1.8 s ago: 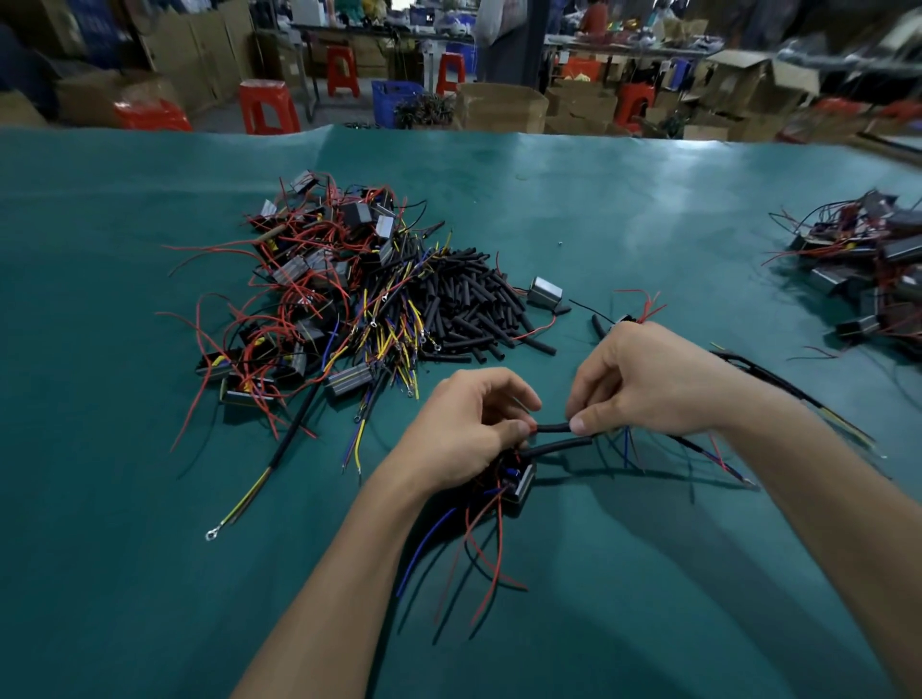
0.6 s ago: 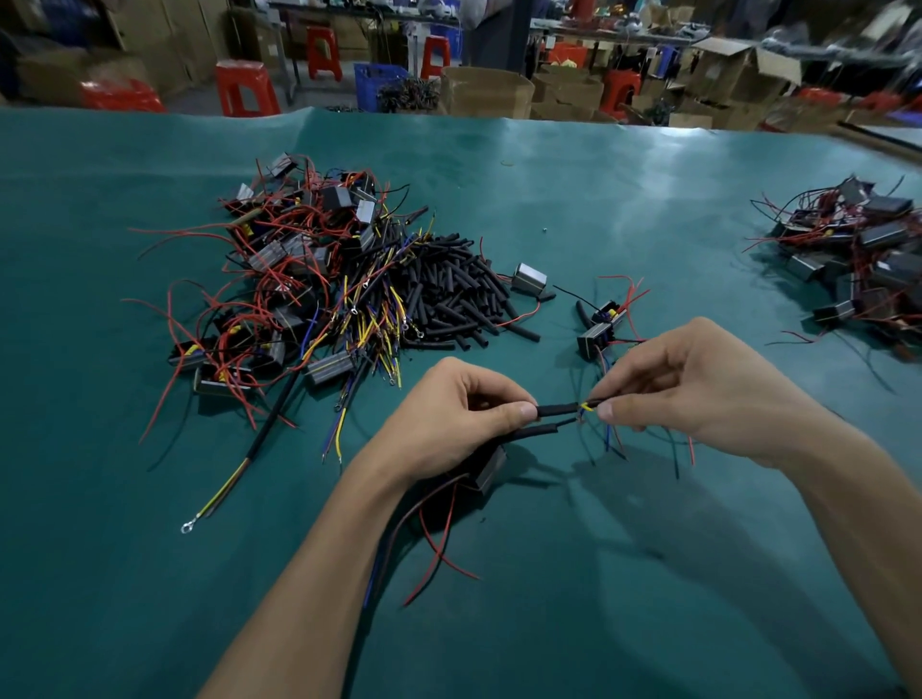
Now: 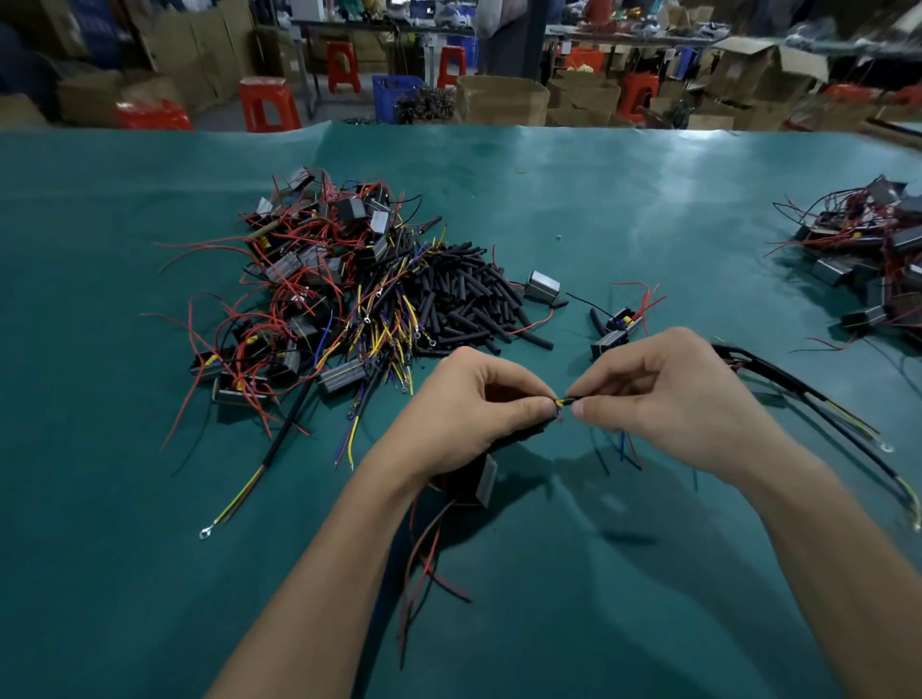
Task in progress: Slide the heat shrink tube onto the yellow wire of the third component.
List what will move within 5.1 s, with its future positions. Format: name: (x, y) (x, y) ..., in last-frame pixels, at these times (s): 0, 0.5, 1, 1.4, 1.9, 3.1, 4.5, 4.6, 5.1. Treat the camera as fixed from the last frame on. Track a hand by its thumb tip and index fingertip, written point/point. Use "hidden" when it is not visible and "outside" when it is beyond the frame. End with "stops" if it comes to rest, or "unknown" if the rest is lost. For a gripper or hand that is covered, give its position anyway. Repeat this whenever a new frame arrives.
left hand: (546, 408)/(553, 411) (543, 382)/(544, 397) (553, 395)/(550, 401) (538, 412)/(539, 413) (532, 419)/(541, 411) (544, 415)/(547, 409) (525, 430)/(523, 423) (519, 428)/(517, 422) (520, 430)/(526, 408)
right hand: (569, 411)/(567, 398) (560, 396)/(560, 385) (567, 374)/(561, 394) (531, 412)/(558, 418) (555, 409)/(560, 420) (562, 399)/(571, 409) (571, 419)/(574, 407) (579, 412)/(576, 399) (568, 405)/(566, 400)

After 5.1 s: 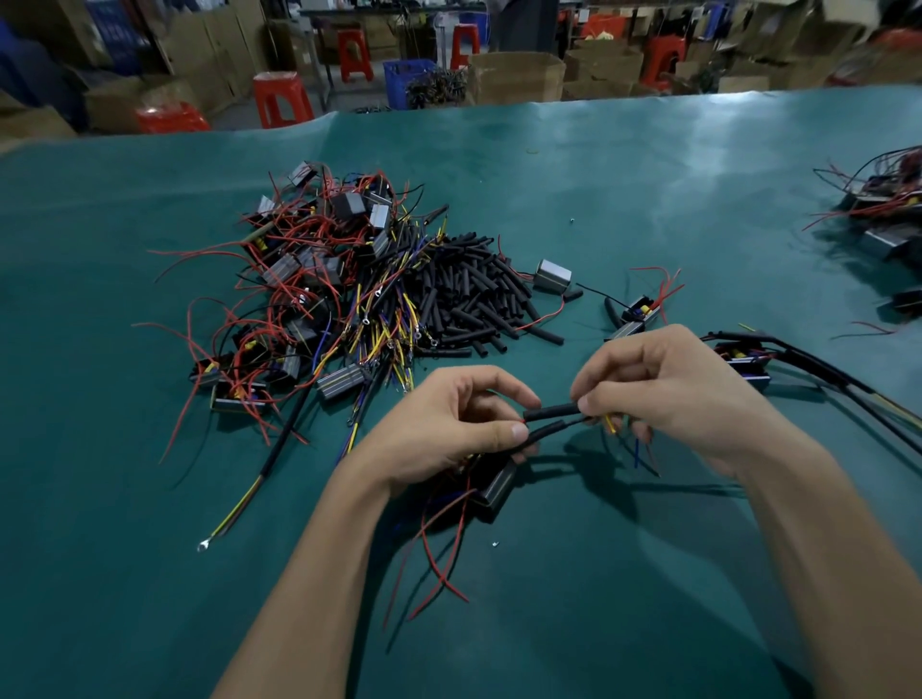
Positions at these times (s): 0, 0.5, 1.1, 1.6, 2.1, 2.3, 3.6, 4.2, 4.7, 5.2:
wired electronic module assembly with black sleeved cables: (494, 483) (494, 488) (480, 471) (485, 483) (486, 483) (487, 482) (485, 480) (479, 492) (469, 507) (467, 514)
black heat shrink tube: (552, 412) (564, 408) (545, 396) (536, 401) (539, 393) (537, 392) (534, 398) (539, 407) (533, 411) (534, 413)
left hand: (525, 433)/(532, 409) (529, 464)/(532, 437) (512, 434)/(513, 434) (531, 427)/(520, 434) (522, 432)/(525, 428) (521, 434)/(524, 428) (532, 435)/(527, 430) (537, 442)/(531, 446) (541, 433)/(542, 437) (547, 442)/(544, 438)
right hand: (577, 406)/(573, 401) (562, 433)/(561, 403) (586, 403)/(587, 387) (579, 419)/(572, 392) (579, 371)/(586, 374) (586, 375)/(588, 364) (573, 405)/(573, 387) (574, 417)/(585, 402) (565, 423)/(567, 405) (564, 432)/(566, 412)

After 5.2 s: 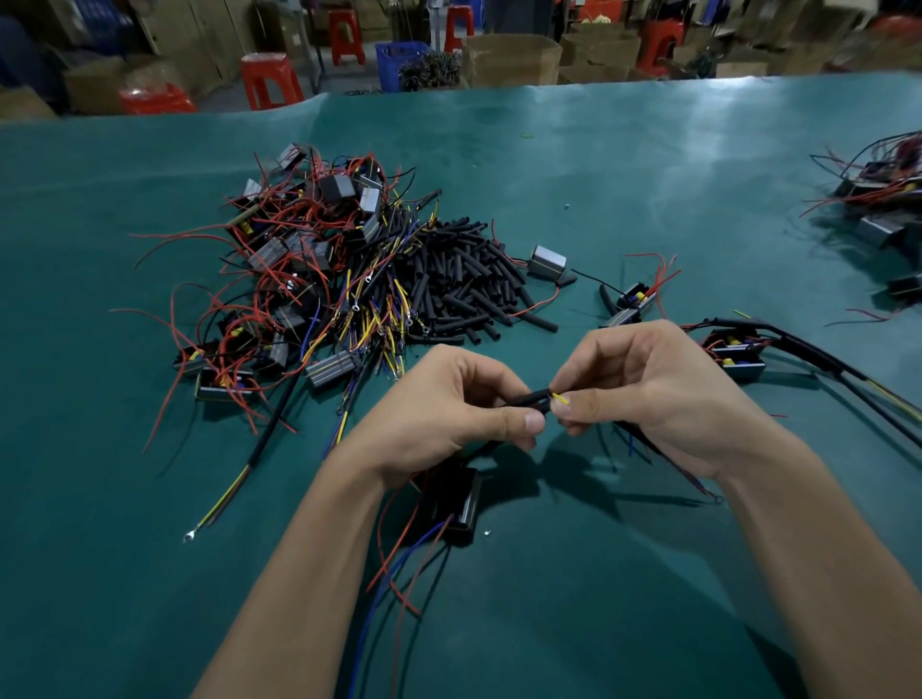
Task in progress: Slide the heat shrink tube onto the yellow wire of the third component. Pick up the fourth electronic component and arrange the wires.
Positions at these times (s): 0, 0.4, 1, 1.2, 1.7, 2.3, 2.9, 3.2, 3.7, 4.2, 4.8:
wired electronic module assembly with black sleeved cables: (460, 502) (466, 495) (499, 466) (627, 415) (695, 384) stops
black heat shrink tube: (527, 399) (539, 390) (562, 389) (684, 321) hidden hidden hidden hidden hidden hidden hidden
pair of small modules joined by red and black wires: (330, 369) (330, 369) (330, 369) (330, 369) (330, 369) (338, 345) (291, 327) (263, 202) (443, 189) (650, 163) (547, 475)
black sleeved cable with yellow wire and ring terminal: (252, 460) (252, 460) (252, 460) (252, 460) (252, 460) (252, 460) (194, 480) (337, 415) (383, 411) (363, 435) (406, 477)
left hand: (540, 429)/(537, 425) (546, 409)/(530, 388) (537, 414)/(541, 407) (540, 387)/(551, 372) (500, 379)/(509, 382) (254, 315)/(248, 290) (70, 333)/(129, 310) (261, 310)/(269, 304) (359, 324)/(318, 274) (338, 330)/(305, 273) (453, 372)/(456, 326)
right hand: (557, 418)/(560, 398) (550, 434)/(557, 386) (590, 389)/(600, 383) (730, 318)/(721, 300) (705, 266)/(687, 260) (339, 328)/(366, 303) (301, 347)/(320, 330) (304, 223)/(315, 209) (485, 220)/(490, 183) (654, 174)/(605, 139) (609, 496)/(530, 430)

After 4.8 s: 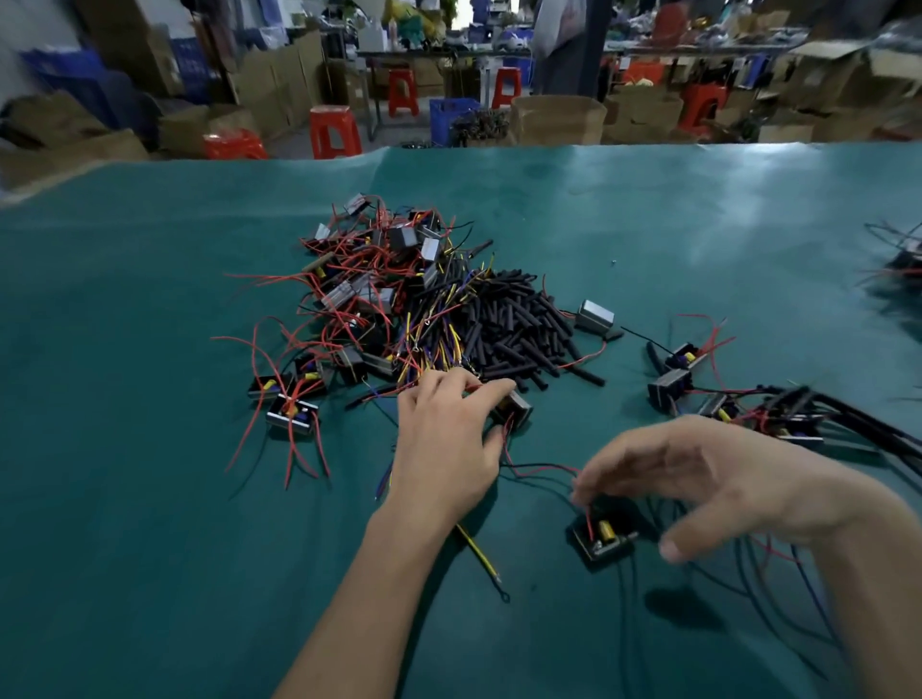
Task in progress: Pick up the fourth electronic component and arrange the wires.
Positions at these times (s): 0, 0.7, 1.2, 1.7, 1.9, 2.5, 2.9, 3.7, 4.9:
pair of small modules joined by red and black wires: (602, 535) (603, 402) (633, 411) (612, 465) (593, 465) (558, 482) (550, 486) (546, 486) (532, 496)
black sleeved cable with yellow wire and ring terminal: (458, 522) (457, 519) (461, 525) (428, 470) stops
left hand: (504, 419)/(509, 374) (501, 391)/(476, 340) (462, 387)/(461, 360) (578, 400)/(577, 384) (570, 408)/(560, 385) (496, 388)/(533, 397) (487, 389)/(523, 405) (531, 425)/(535, 424) (540, 425)/(564, 420)
right hand: (664, 563)/(583, 487) (610, 409)/(605, 405) (641, 393)/(637, 385) (582, 399)/(566, 384) (578, 395)/(564, 382) (576, 461)/(518, 447) (565, 457)/(546, 423) (561, 446)/(546, 425) (550, 427)/(539, 395)

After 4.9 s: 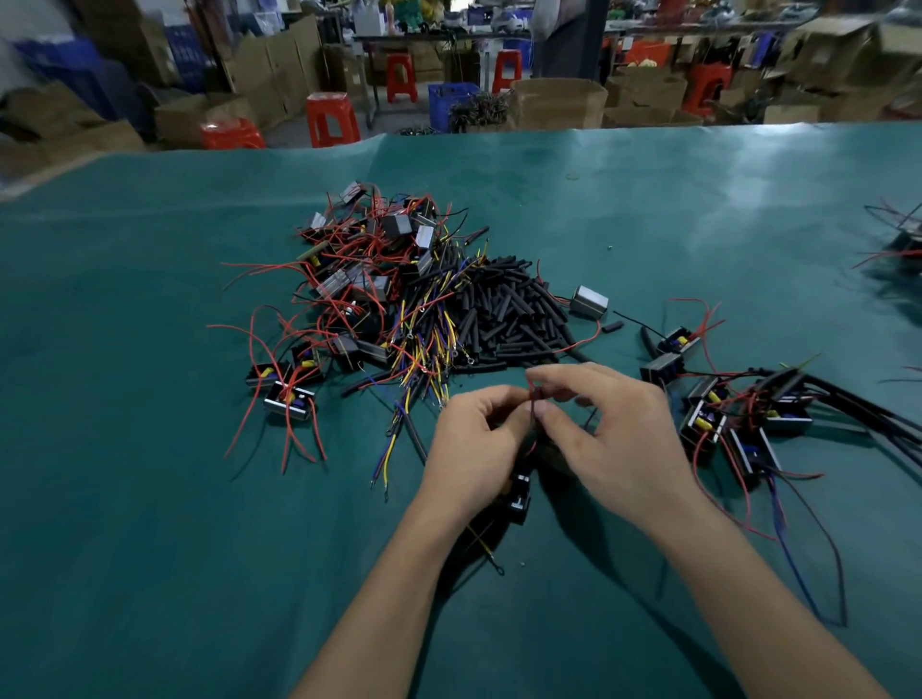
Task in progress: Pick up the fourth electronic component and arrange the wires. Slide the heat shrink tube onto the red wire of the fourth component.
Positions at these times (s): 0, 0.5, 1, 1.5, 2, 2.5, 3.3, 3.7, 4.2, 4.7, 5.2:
black heat shrink tube: hidden hidden hidden hidden hidden hidden (592, 371) (594, 371) (584, 375) (567, 386) (566, 390)
black heat shrink tube: hidden hidden hidden hidden hidden hidden (613, 377) (617, 370) (607, 374) (592, 382) (590, 379)
left hand: (531, 409)/(554, 403) (526, 405)/(548, 405) (510, 396)/(529, 400) (552, 405)/(536, 417) (531, 394)/(535, 411) (533, 414)/(533, 407) (535, 412)/(543, 405) (532, 409)/(542, 402) (531, 406)/(538, 403) (534, 411)/(537, 408) (524, 394)/(540, 410)
right hand: (540, 410)/(529, 379) (553, 395)/(547, 364) (545, 398)/(545, 397) (555, 393)/(558, 386) (522, 371)/(525, 352) (543, 359)/(564, 368) (587, 371)/(597, 377) (587, 370)/(607, 375) (577, 374)/(600, 378) (562, 382)/(584, 387) (560, 387)/(576, 391)

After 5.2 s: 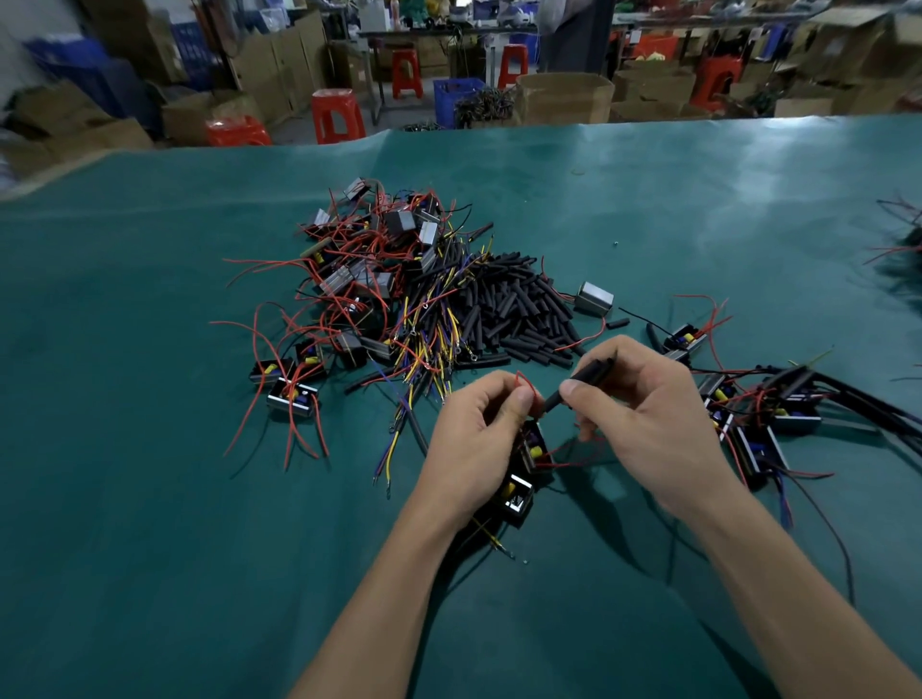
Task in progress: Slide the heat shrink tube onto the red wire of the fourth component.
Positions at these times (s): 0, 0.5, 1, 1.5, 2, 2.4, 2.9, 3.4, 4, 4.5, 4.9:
pair of small modules joined by red and black wires: (524, 476) (533, 476) (543, 481) (537, 481) (537, 484) (550, 463) (556, 456) stops
black heat shrink tube: (571, 388) (572, 398) (580, 396) (569, 402) (561, 410) (586, 399) (592, 404) (590, 403) (584, 396) (569, 412) (586, 395)
black heat shrink tube: (595, 376) (596, 384) (608, 381) (594, 389) (596, 392) (639, 374) (646, 373) (640, 373) (628, 375) (609, 383) (605, 390)
left hand: (529, 391)/(545, 407) (545, 414)/(528, 403) (546, 437)/(546, 439) (552, 433)/(543, 421) (557, 433)/(549, 435) (523, 445)/(529, 441) (526, 430)/(541, 425) (523, 435)/(540, 432) (545, 423)/(546, 424) (540, 424)/(539, 437) (542, 426)/(541, 438)
right hand: (565, 384)/(581, 388) (566, 394)/(584, 403) (578, 392)/(590, 395) (560, 405)/(569, 406) (560, 411)/(563, 406) (597, 382)/(602, 388) (601, 377)/(614, 386) (599, 372)/(614, 382) (596, 373)/(612, 381) (574, 406)/(589, 402) (566, 412)/(580, 408)

